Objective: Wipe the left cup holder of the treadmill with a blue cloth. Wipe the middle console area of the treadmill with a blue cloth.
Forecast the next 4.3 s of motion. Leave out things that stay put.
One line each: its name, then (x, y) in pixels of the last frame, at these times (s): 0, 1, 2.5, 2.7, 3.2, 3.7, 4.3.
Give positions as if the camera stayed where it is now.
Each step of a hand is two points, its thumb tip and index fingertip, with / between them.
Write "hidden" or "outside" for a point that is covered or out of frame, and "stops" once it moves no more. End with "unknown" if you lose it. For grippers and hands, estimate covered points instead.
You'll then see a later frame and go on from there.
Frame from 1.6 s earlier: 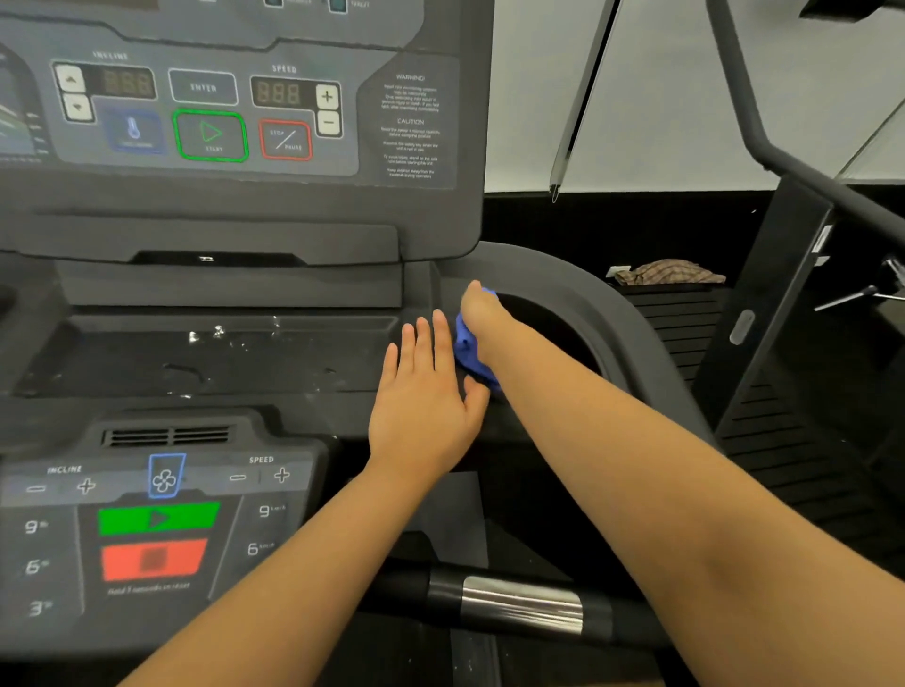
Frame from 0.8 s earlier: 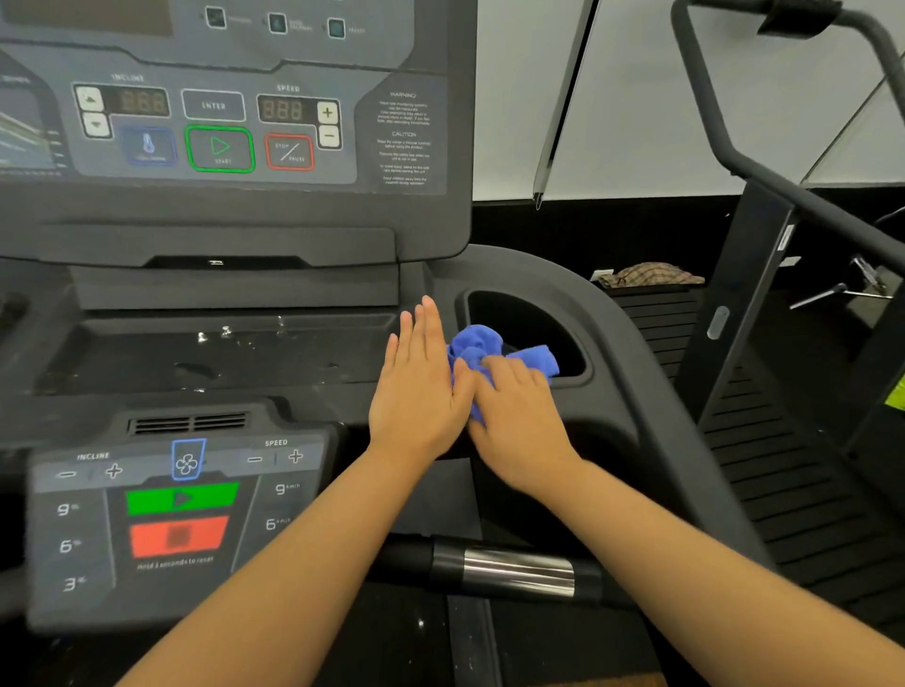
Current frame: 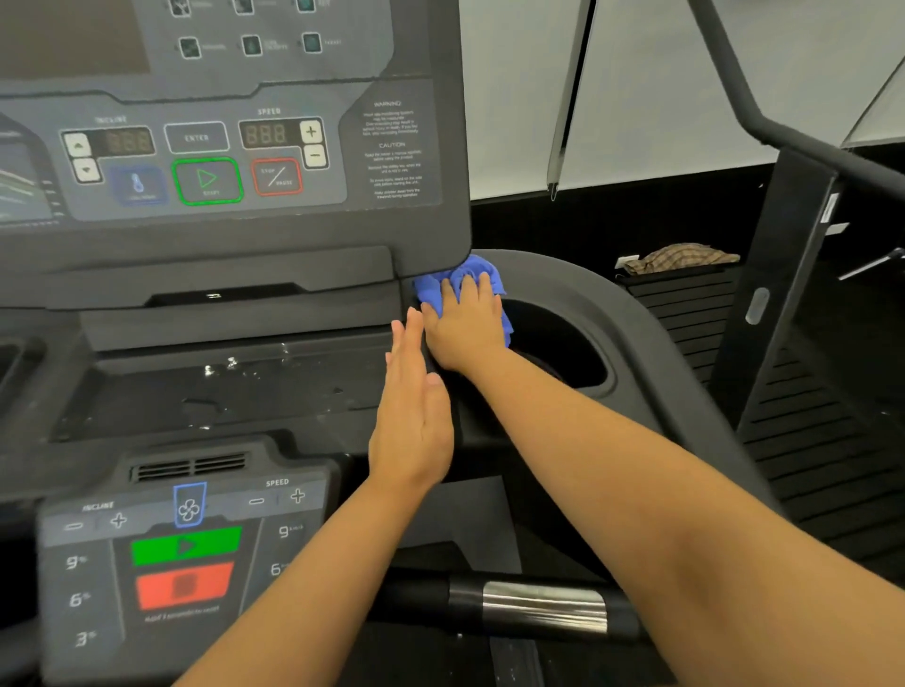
blue cloth: (467, 288) (424, 424) (359, 392) (257, 390) (55, 430) (417, 377) (321, 380)
left hand: (432, 365)/(413, 313) (441, 365)/(401, 322) (339, 415)/(382, 381) (243, 424)/(293, 393) (57, 435)/(141, 409) (421, 397)/(461, 370) (325, 410)/(363, 375)
right hand: (429, 302)/(449, 278) (426, 390)/(396, 351) (358, 577)/(371, 556) (353, 572)/(370, 568) (346, 570)/(368, 577) (358, 569)/(384, 586) (356, 573)/(378, 584)

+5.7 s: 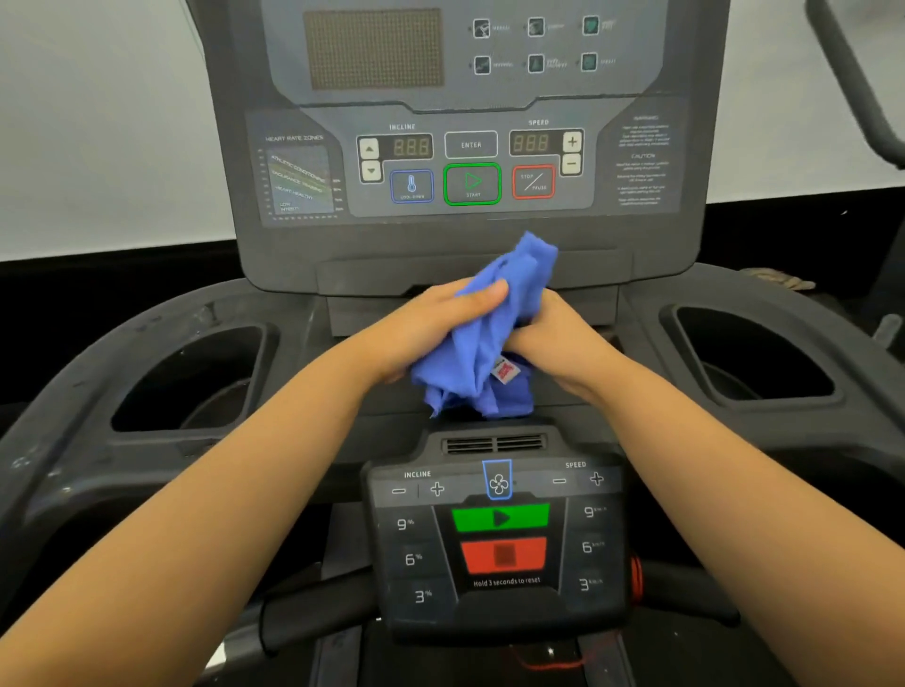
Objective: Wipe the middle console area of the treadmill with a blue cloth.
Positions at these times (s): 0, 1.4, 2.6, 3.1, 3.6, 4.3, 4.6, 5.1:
blue cloth: (484, 334) (552, 313) (461, 372) (332, 379) (391, 417) (576, 357) (536, 355) (322, 341)
left hand: (512, 302)/(527, 300) (453, 370)/(405, 322) (313, 529)/(240, 472) (286, 559)/(286, 616) (284, 569)/(286, 618) (279, 565)/(292, 613) (320, 582)/(308, 531) (329, 591)/(303, 514)
right hand: (480, 326)/(468, 303) (576, 353)/(564, 279) (463, 397)/(441, 351) (300, 366)/(318, 332) (408, 420)/(355, 412) (573, 367)/(569, 330) (535, 377)/(505, 349) (337, 364)/(303, 344)

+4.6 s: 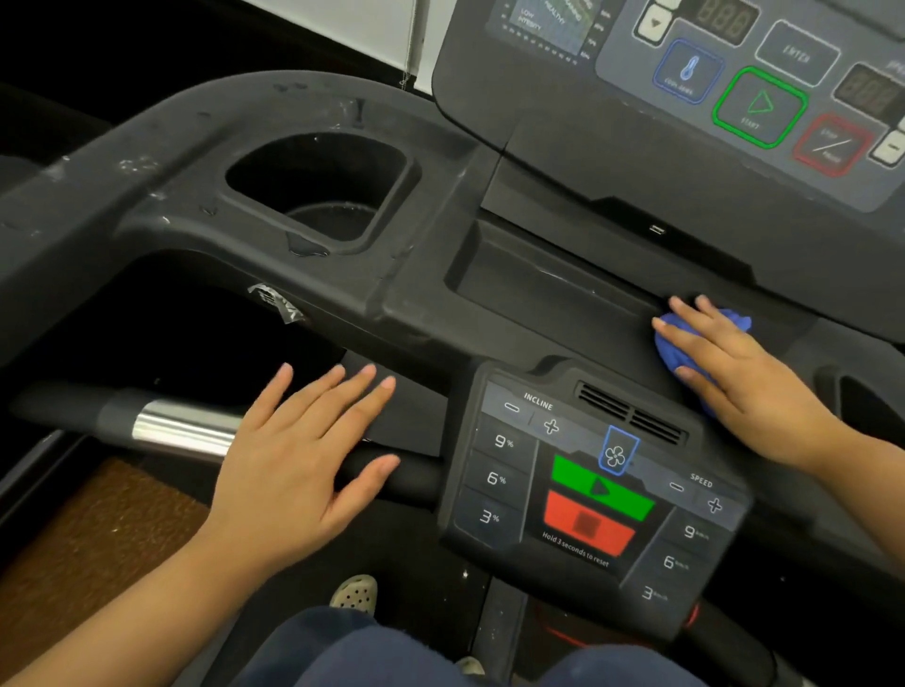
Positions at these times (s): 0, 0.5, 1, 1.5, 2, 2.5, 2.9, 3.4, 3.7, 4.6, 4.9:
blue cloth: (690, 343) (473, 204) (532, 251) (718, 364) (602, 292) (455, 207) (633, 347) (711, 419) (476, 325) (470, 301) (476, 323)
left hand: (386, 446)/(381, 389) (405, 464)/(407, 375) (504, 504)/(538, 433) (501, 500)/(543, 432) (500, 498)/(538, 428) (501, 499)/(537, 432) (503, 497)/(537, 432) (503, 498)/(533, 428) (492, 511)/(532, 438) (467, 531)/(526, 477) (468, 522)/(531, 479)
right hand: (676, 365)/(652, 318) (475, 238)/(451, 197) (554, 292)/(533, 262) (717, 382)/(696, 344) (604, 312)/(571, 279) (460, 218)/(438, 175) (641, 360)/(609, 326) (686, 383)/(652, 376) (481, 327)/(436, 303) (490, 320)/(484, 304) (505, 334)/(484, 319)

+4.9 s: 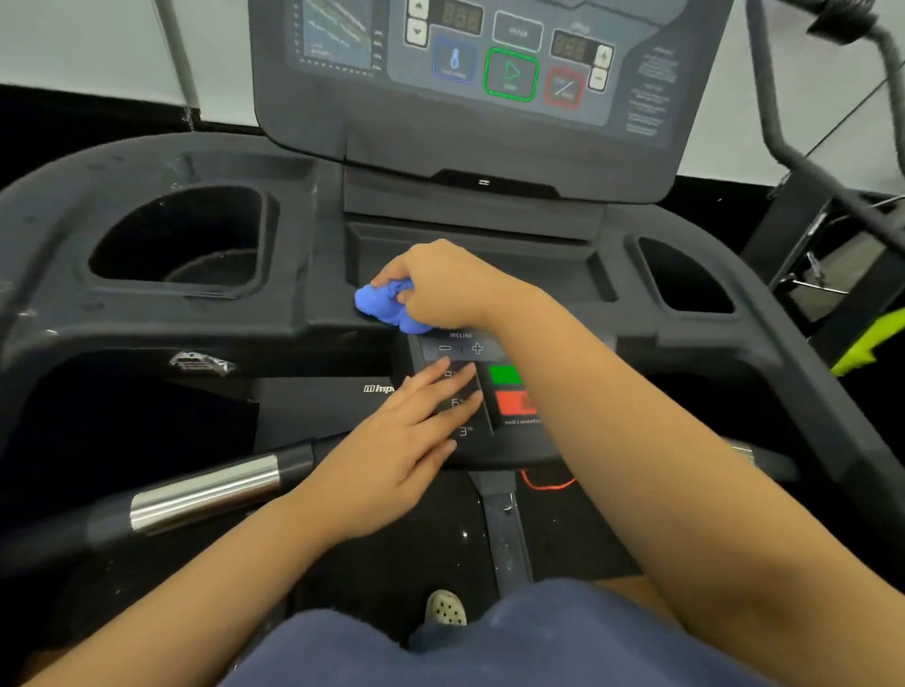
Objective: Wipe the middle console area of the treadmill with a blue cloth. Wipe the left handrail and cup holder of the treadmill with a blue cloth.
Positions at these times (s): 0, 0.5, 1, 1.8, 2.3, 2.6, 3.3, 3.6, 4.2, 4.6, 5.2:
blue cloth: (387, 303) (367, 298) (569, 293) (681, 350) (779, 398) (655, 292) (299, 337) (199, 332) (106, 345) (231, 345) (326, 326)
crumpled clear plastic scrap: (204, 363) (204, 363) (204, 363) (204, 363) (204, 363) (204, 363) (204, 363) hidden hidden hidden (282, 315)
left hand: (452, 441)/(480, 390) (454, 442)/(484, 391) (453, 439)/(479, 392) (458, 438)/(484, 390) (456, 439)/(479, 393) (448, 439)/(475, 392) (210, 455)/(232, 442) (182, 457)/(197, 484) (181, 462)/(189, 489) (172, 461)/(184, 490) (175, 459)/(193, 482)
right hand: (414, 301)/(391, 298) (393, 283)/(350, 277) (562, 287)/(519, 296) (734, 397)/(670, 363) (764, 381)/(725, 379) (637, 292)/(603, 247) (348, 354)/(261, 359) (253, 352)/(155, 378) (151, 383)/(58, 420) (264, 396)/(270, 394) (388, 358)/(359, 378)

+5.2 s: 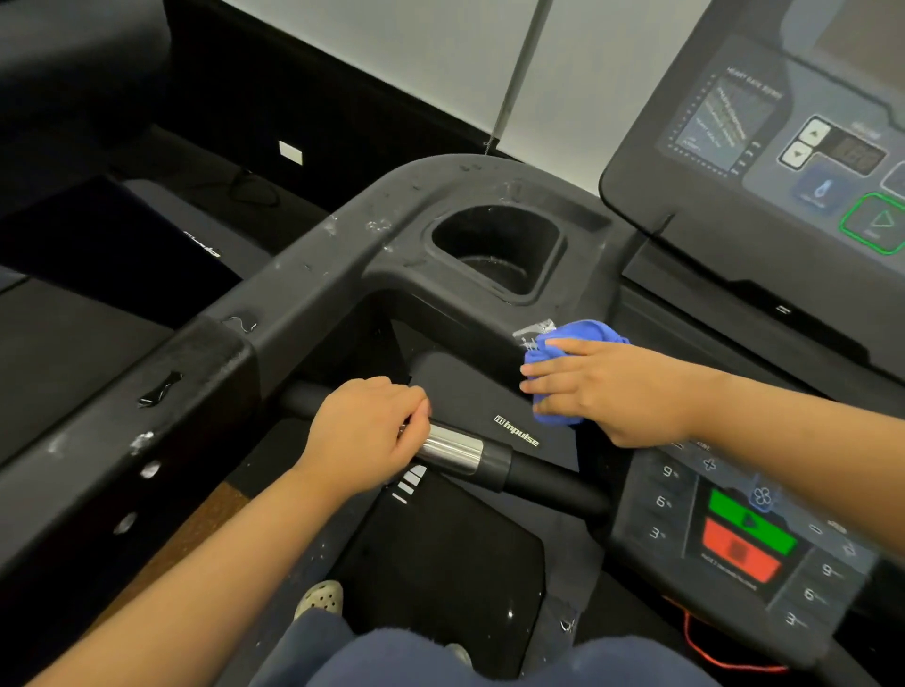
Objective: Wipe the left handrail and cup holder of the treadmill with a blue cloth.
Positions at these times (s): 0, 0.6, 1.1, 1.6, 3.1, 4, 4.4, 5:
blue cloth: (568, 361) (491, 341) (482, 354) (508, 373) (547, 298) (580, 187) (421, 165) (463, 189)
crumpled clear plastic scrap: (533, 333) (472, 318) (456, 330) (421, 343) (371, 412) hidden hidden hidden
left hand: (421, 399)/(415, 422) (419, 343)/(419, 330) (435, 323)/(450, 338) (396, 316)/(410, 323) (400, 397)/(397, 422) (429, 394)/(424, 419) (426, 400)/(418, 423) (422, 401)/(418, 423)
right hand: (609, 419)/(568, 420) (488, 386)/(462, 393) (485, 402)/(452, 405) (542, 392)/(486, 394) (550, 282)/(558, 273) (576, 187)/(589, 182) (401, 153)/(397, 135) (472, 176)/(464, 151)

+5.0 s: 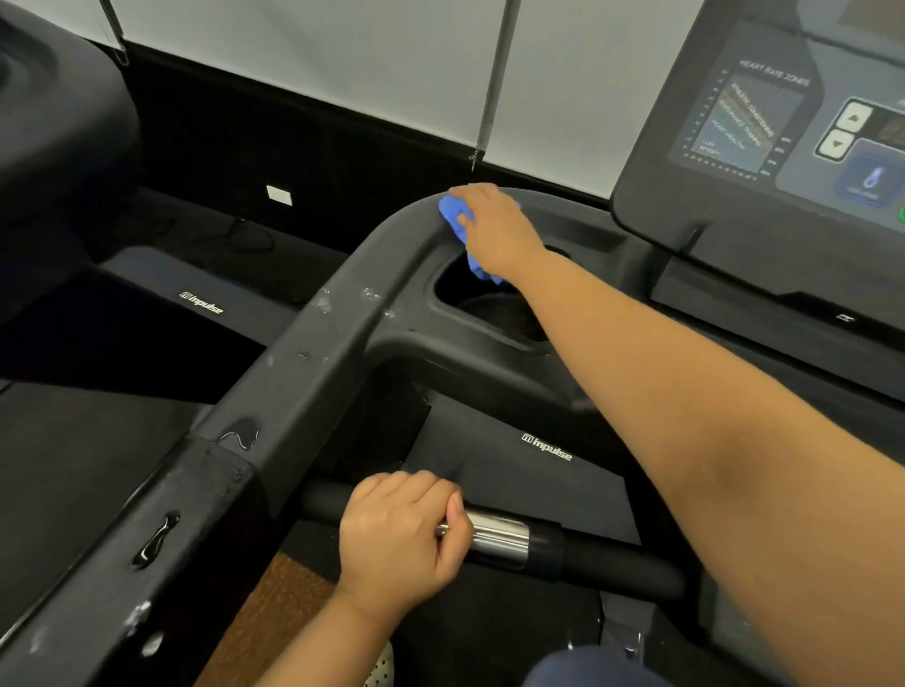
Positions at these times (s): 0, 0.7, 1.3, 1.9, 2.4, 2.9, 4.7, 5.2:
blue cloth: (461, 229) (584, 292) (443, 315) (471, 263) (550, 269) (564, 358) hidden hidden
right hand: (470, 216)/(457, 188) (604, 303)/(591, 293) (421, 346)/(423, 274) (473, 216)/(467, 211) (575, 240)/(568, 238) (585, 341)/(573, 332) unknown

